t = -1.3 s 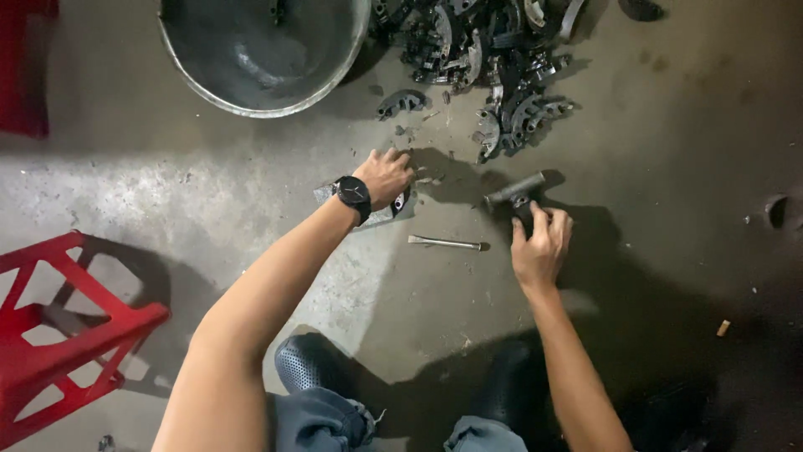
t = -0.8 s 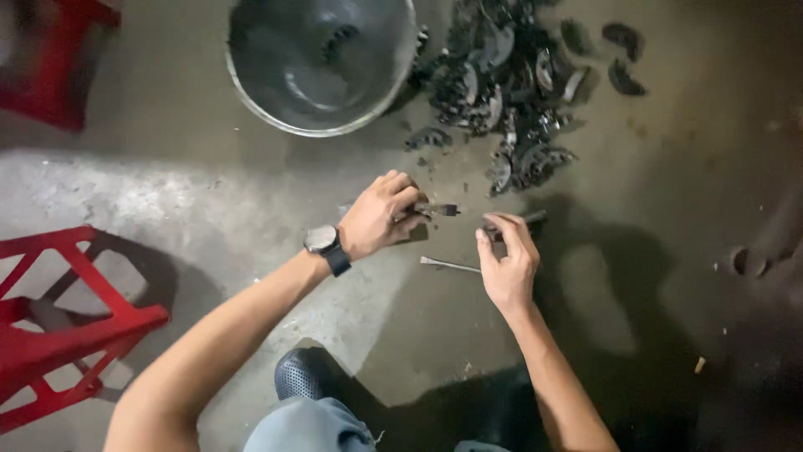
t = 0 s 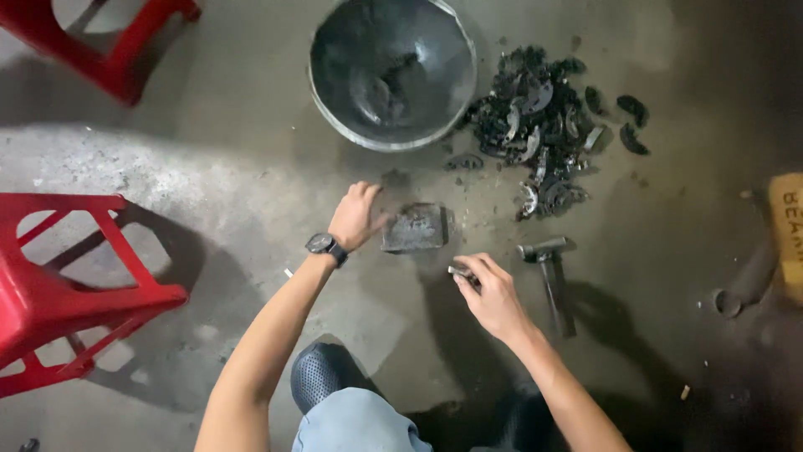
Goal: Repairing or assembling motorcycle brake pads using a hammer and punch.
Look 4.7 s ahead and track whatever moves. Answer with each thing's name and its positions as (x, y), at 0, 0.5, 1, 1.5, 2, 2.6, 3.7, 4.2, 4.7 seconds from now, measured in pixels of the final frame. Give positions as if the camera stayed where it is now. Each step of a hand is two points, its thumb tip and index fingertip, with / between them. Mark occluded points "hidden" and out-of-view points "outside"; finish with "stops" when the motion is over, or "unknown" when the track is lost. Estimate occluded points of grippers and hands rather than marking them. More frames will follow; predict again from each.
dark curved brake shoe: (407, 231) (387, 235) (416, 218) (402, 213) (404, 217) (425, 212) (381, 83) stops
dark curved brake shoe: hidden hidden hidden hidden hidden hidden (490, 157) (447, 154) (420, 164)
left hand: (389, 220)/(381, 185) (389, 268)/(385, 219) (418, 243)/(418, 199) (418, 237)/(405, 194) (412, 233)/(403, 203) (427, 227)/(429, 196) (495, 174)/(484, 171) (457, 165)/(445, 162) (415, 181)/(404, 172)
right hand: (458, 278)/(457, 261) (522, 286)/(526, 276) (543, 281)/(549, 276) (539, 281)/(554, 276) (538, 282)/(554, 276) (536, 280)/(551, 275) (515, 276)/(527, 269) (481, 295)/(487, 281) (492, 275)/(503, 265)

